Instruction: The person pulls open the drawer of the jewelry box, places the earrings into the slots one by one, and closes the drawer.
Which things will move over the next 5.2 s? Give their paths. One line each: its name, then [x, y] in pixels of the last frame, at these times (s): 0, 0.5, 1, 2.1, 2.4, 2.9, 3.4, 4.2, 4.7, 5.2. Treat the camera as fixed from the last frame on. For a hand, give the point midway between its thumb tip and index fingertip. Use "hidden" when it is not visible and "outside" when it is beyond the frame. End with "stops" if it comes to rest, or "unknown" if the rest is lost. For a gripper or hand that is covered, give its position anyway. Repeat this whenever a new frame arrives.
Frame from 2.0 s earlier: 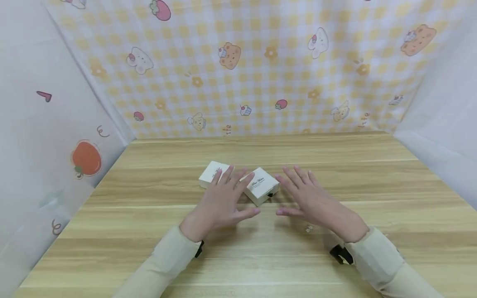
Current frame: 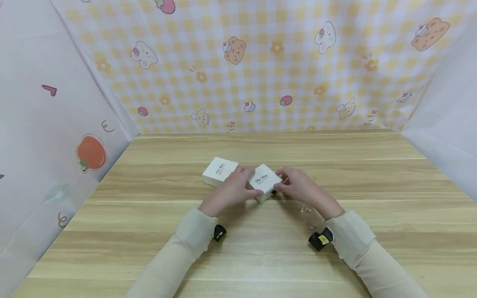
white jewelry box sleeve: [265, 182] [264, 182] [264, 185] [264, 191] [264, 193] [263, 194] [261, 197] [258, 205] [256, 209] [253, 211]
left hand: [256, 181] [257, 182] [256, 185] [256, 195] [255, 199] [253, 202] [252, 203] [258, 202] [258, 208] [253, 212]
right hand: [273, 181] [273, 182] [274, 184] [274, 192] [274, 193] [273, 194] [271, 195] [267, 197] [264, 199] [259, 201]

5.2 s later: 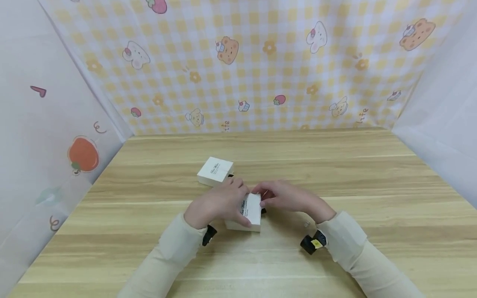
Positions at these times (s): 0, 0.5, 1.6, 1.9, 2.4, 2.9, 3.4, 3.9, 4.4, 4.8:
left hand: [248, 211] [240, 213] stops
right hand: [253, 200] [248, 201] [256, 212] stops

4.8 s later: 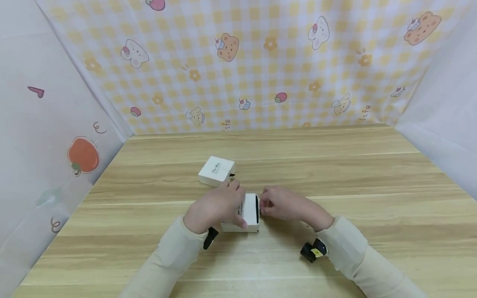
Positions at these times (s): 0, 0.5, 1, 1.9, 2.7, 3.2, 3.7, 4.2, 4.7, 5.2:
white box drawer with black insert: [258, 211] [258, 211] [260, 211] [263, 211] [267, 212] [269, 212] [272, 212] stops
right hand: [262, 214] [264, 214] [268, 215] [275, 214] [283, 214] [287, 214] [291, 213] stops

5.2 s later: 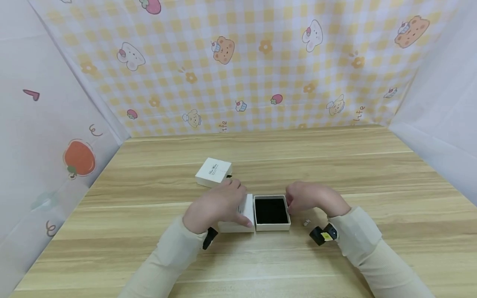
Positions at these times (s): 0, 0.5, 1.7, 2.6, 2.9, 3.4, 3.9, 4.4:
white jewelry box sleeve: [241, 212] [238, 228] stops
left hand: [244, 214] [258, 212] stops
right hand: [290, 211] [291, 211] [290, 209] [294, 213] [304, 204] [306, 211] stops

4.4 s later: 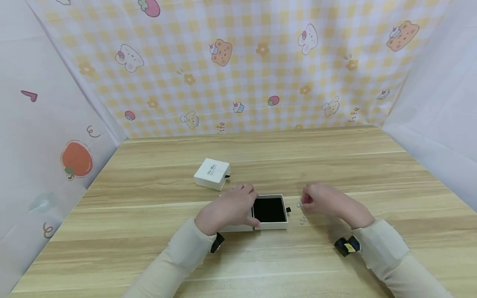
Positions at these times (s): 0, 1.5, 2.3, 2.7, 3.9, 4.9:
small earring: [300, 205] [297, 195] [278, 200] stops
left hand: [256, 213] [261, 206] [274, 201] stops
right hand: [301, 208] [298, 197] [280, 203] stops

